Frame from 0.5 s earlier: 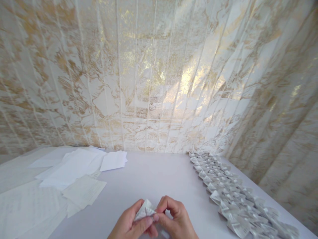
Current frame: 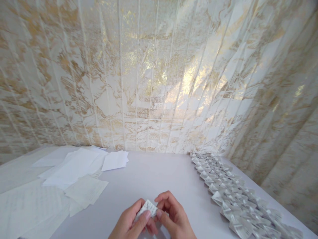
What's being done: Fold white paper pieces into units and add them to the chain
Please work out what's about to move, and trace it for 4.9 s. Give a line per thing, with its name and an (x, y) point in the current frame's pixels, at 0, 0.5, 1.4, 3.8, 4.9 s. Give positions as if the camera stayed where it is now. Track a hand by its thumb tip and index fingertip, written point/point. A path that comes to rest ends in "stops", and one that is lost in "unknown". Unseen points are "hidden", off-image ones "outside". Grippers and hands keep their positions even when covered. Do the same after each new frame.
small folded white paper unit: (148, 209) (148, 211) (146, 214) (149, 214) (152, 219)
right hand: (158, 211)/(155, 205) (158, 212)/(154, 202) (149, 224)/(145, 212) (154, 214)/(151, 214) (154, 216)/(151, 220)

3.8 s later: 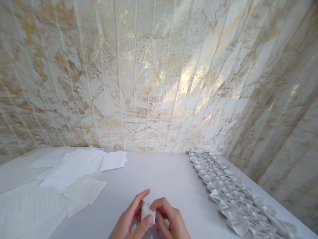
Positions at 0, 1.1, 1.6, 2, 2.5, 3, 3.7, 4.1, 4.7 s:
small folded white paper unit: (148, 212) (150, 218) (151, 225) (155, 220) (151, 208) (151, 214) (150, 219) (153, 211) (148, 209)
left hand: (150, 213)/(150, 193) (153, 226)/(151, 232) unknown
right hand: (153, 212)/(150, 213) (152, 214)/(150, 219) (154, 212)/(155, 222) (156, 203)/(156, 209) (155, 216)/(150, 205) (155, 209)/(155, 215) (153, 215)/(150, 209) (149, 222)/(153, 216) (154, 217)/(147, 218)

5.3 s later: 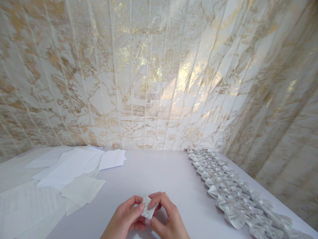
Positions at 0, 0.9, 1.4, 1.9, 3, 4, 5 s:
small folded white paper unit: (148, 207) (150, 212) (150, 208) (150, 211) (149, 209) (147, 200) (147, 209)
left hand: (147, 200)/(147, 209) (152, 210)/(146, 218) (147, 201)/(148, 215) (149, 207)/(145, 215) (151, 208)/(144, 220) (142, 196)/(146, 198) (144, 207)/(147, 200)
right hand: (146, 219)/(147, 211) (151, 209)/(148, 201) (152, 212)/(151, 207) (150, 205)/(151, 211) (145, 212)/(153, 221) (151, 202)/(146, 207) (158, 209)/(149, 200)

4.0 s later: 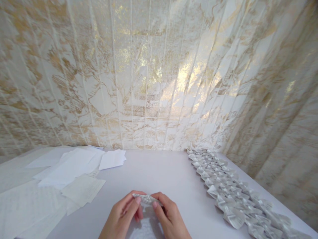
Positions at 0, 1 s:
small folded white paper unit: (147, 200) (147, 208)
left hand: (142, 196)/(146, 198) (144, 207)/(147, 200)
right hand: (151, 202)/(146, 207) (158, 209)/(149, 200)

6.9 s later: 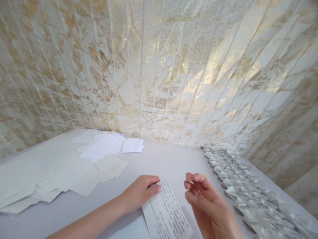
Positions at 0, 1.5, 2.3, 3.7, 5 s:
white paper square with handwriting: (166, 214) (167, 190) (170, 202) stops
left hand: (165, 187)/(158, 195) (160, 172)/(159, 178) (163, 177)/(162, 182) (151, 162)/(158, 171) (153, 164)/(158, 173)
right hand: (194, 198)/(193, 185) (187, 197)/(176, 191) (182, 194)/(178, 188) (185, 189)/(180, 188) (186, 189)/(180, 188)

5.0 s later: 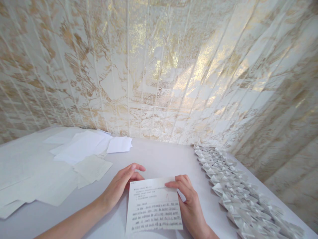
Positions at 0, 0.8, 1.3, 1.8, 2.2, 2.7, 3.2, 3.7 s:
white paper square with handwriting: (154, 204) (154, 204) (154, 204) (154, 205) (154, 205) (155, 205) (155, 203) (159, 184)
left hand: (138, 165)/(144, 174) (139, 165)/(144, 174) (139, 165)/(144, 175) (139, 165)/(144, 175) (139, 165)/(145, 175) (138, 166)/(144, 174) (139, 165)/(144, 175) (148, 199)/(157, 192)
right hand: (172, 190)/(166, 189) (173, 190)/(166, 189) (173, 190)/(166, 189) (173, 190)/(166, 189) (173, 191)/(166, 189) (173, 189)/(166, 190) (173, 189)/(165, 188) (175, 185)/(171, 171)

